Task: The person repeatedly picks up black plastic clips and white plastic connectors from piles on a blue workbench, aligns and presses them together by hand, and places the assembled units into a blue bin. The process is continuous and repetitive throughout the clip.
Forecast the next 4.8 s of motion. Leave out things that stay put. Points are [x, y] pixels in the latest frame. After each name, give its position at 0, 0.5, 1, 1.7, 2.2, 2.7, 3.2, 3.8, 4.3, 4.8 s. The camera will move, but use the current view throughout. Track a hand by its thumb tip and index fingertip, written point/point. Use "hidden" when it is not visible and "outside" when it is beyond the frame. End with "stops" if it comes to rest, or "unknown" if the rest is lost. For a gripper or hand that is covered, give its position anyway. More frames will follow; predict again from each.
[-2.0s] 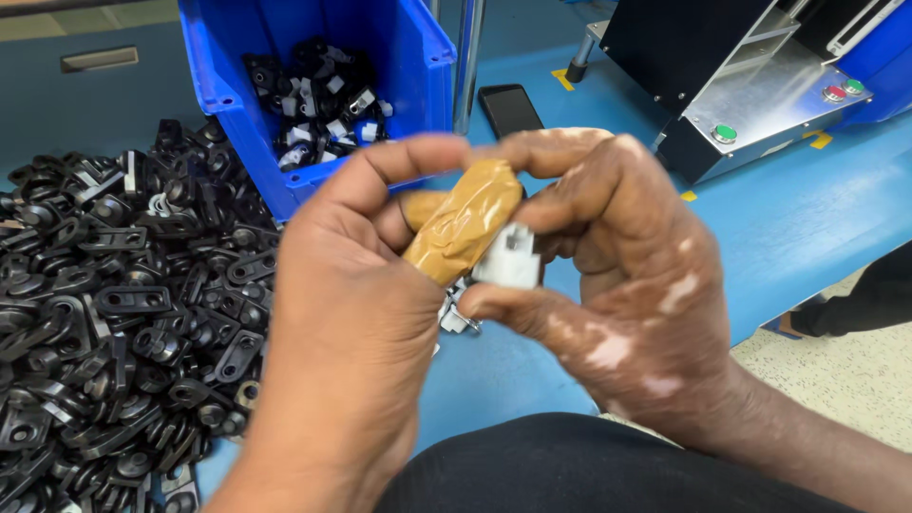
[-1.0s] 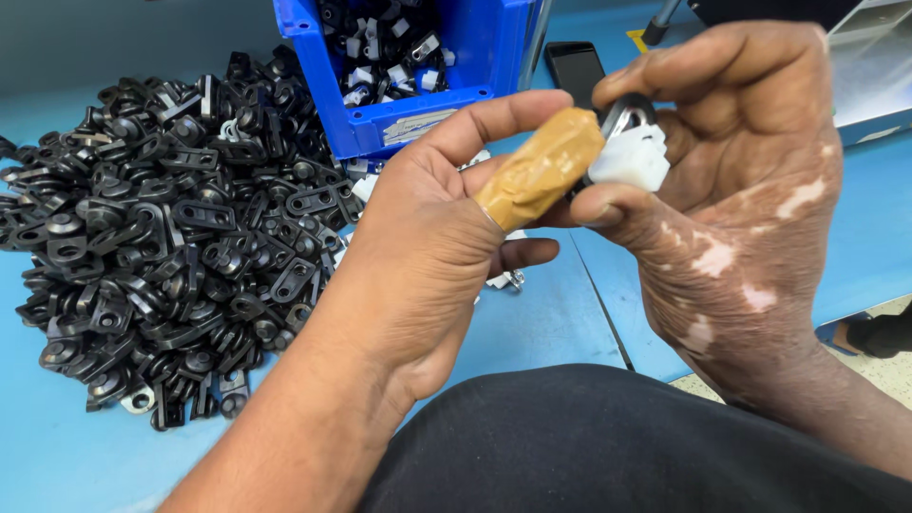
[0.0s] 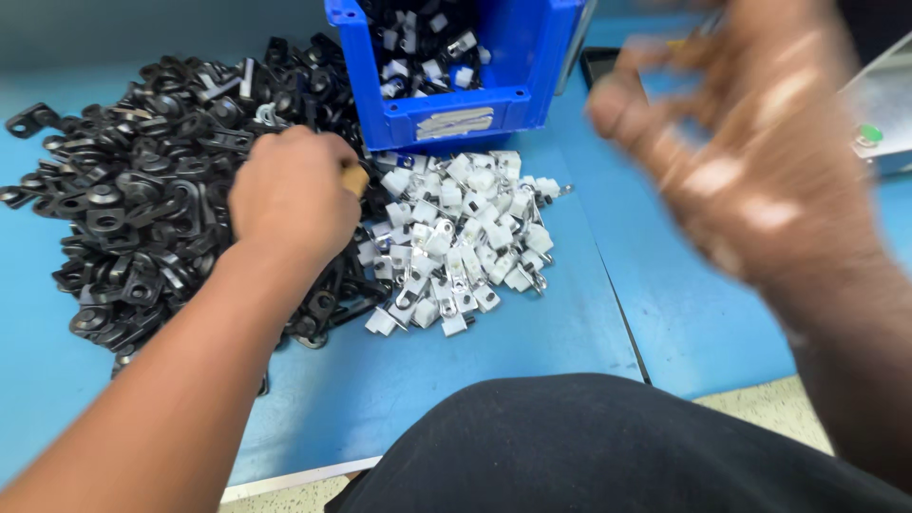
black plastic clip: hidden [401, 197] [515, 250] [547, 214] [538, 198] [583, 202] [571, 234] [564, 199] [530, 162] [489, 118]
white plastic connector: hidden hidden [544, 240] [579, 201] [595, 197] [599, 146] [608, 173] [625, 148] [551, 133] [520, 163]
left hand: [345, 193]/[353, 162] [379, 202]/[375, 168] [482, 248]/[496, 218] [503, 203]/[537, 218] [503, 209]/[541, 218] [577, 197]/[577, 134] [570, 122]/[581, 73] [523, 176]/[511, 133] [474, 133]/[439, 74] [466, 139]/[456, 37]
right hand: [590, 145]/[626, 48] [542, 304]/[548, 285] [547, 265]/[538, 230] [583, 214]/[569, 190] [602, 223]/[599, 170] [593, 167]/[588, 129] [595, 202]/[638, 135] [583, 197]/[649, 123] [485, 155]/[504, 134] [493, 204]/[551, 125]

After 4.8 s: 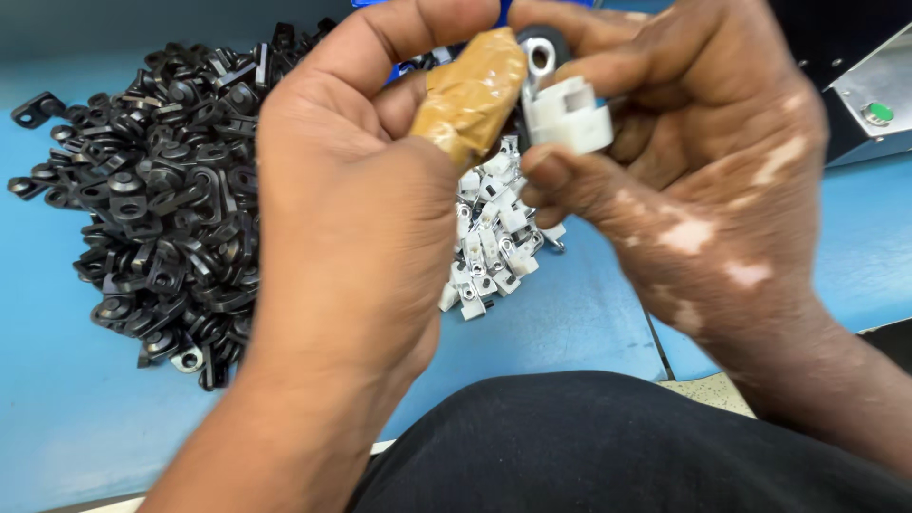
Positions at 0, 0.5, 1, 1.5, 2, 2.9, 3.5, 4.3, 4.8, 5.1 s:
black plastic clip: [536, 64] [608, 114] [568, 253] hidden hidden hidden hidden hidden hidden hidden
white plastic connector: [566, 114] [582, 161] [586, 263] hidden hidden hidden hidden hidden hidden hidden
black plastic clip: hidden hidden hidden [238, 151] [482, 359] [536, 162] [552, 184] [570, 185] [581, 157] [569, 185]
white plastic connector: hidden hidden hidden hidden [592, 217] [563, 124] [590, 103] [619, 115] [642, 118] [628, 124]
left hand: [509, 89]/outside [529, 161]/[535, 66] [447, 272]/[457, 239] [251, 178]/[240, 144] [461, 390]/[501, 341] [492, 123]/[519, 123] [511, 157]/[519, 84] [520, 167]/[568, 133] [507, 183]/[563, 155] [507, 208]/[550, 184]
right hand: [539, 155]/[601, 72] [528, 223]/[634, 118] [571, 258]/[560, 206] [560, 241]/[574, 201] [573, 239]/[573, 209] [579, 148]/[564, 93] [560, 154]/[616, 43] [585, 151]/[647, 69] [604, 158]/[669, 98] [590, 157]/[641, 94]

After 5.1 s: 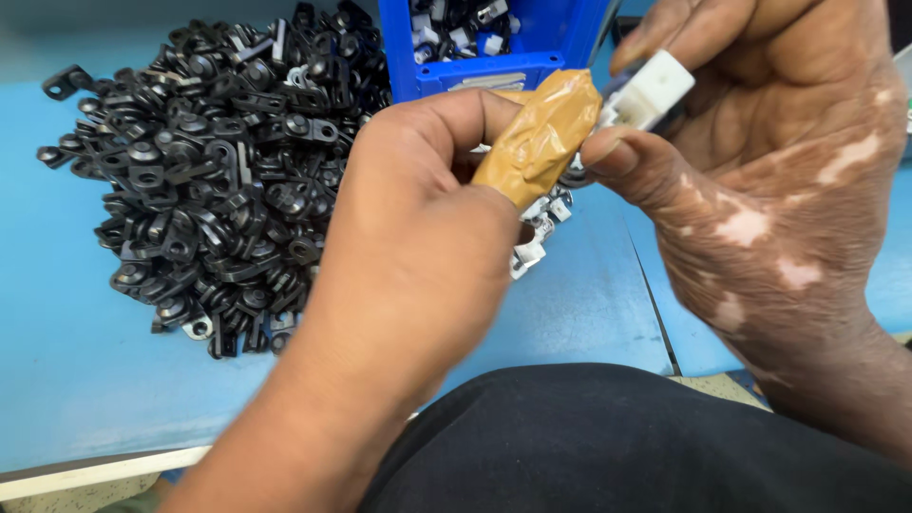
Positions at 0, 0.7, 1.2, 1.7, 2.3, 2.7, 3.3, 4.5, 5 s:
black plastic clip: [581, 160] hidden hidden [564, 69] [589, 87] outside hidden hidden hidden
white plastic connector: [648, 93] [650, 105] [620, 119] [597, 107] [603, 138] outside hidden hidden hidden
black plastic clip: hidden hidden hidden hidden hidden hidden [465, 199] [542, 137] [547, 134]
white plastic connector: hidden hidden hidden hidden hidden hidden [552, 172] [568, 97] [581, 72]
left hand: [514, 185]/[560, 160] [515, 160]/[546, 123] [544, 103]/[556, 49] [563, 62]/[597, 12] [520, 194]/[538, 182] [370, 166]/[354, 145] [426, 225]/[445, 189] [499, 112]/[524, 121] [530, 87]/[521, 31]
right hand: [604, 126]/[664, 57] [579, 112]/[611, 105] [567, 135]/[586, 84] [553, 170]/[634, 68] [557, 190]/[599, 116] outside [556, 193]/[556, 167] [587, 116]/[572, 56] [552, 110]/[598, 11]

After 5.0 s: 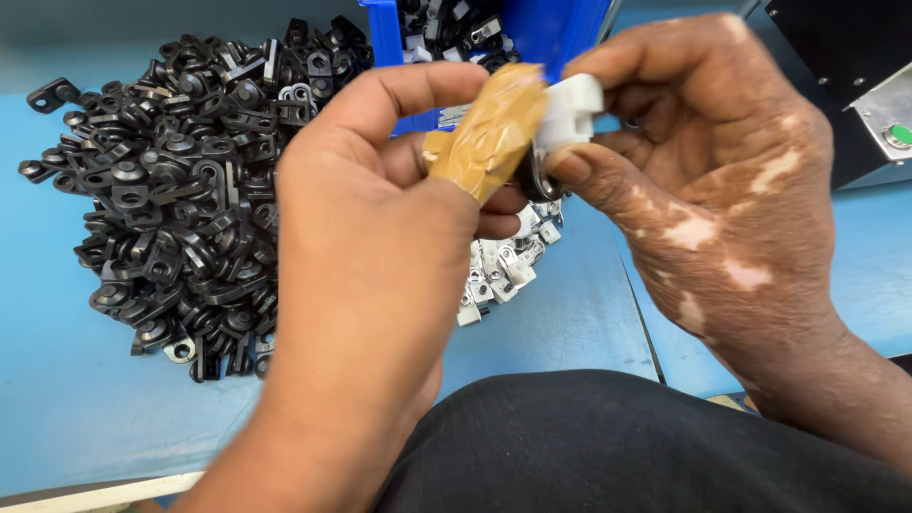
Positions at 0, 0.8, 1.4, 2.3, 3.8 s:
black plastic clip: [536, 171] [579, 139] [594, 121] [619, 91] hidden
white plastic connector: [567, 114] [653, 86] [652, 107] [627, 136] hidden
left hand: [520, 127]/[511, 73] [534, 134]/[527, 95] [556, 87]/[535, 12] [534, 167]/[537, 85] [494, 178]/[521, 175]
right hand: [540, 150]/[582, 60] [622, 114]/[657, 65] [610, 114]/[636, 73] [576, 200]/[653, 115] [575, 201]/[585, 124]

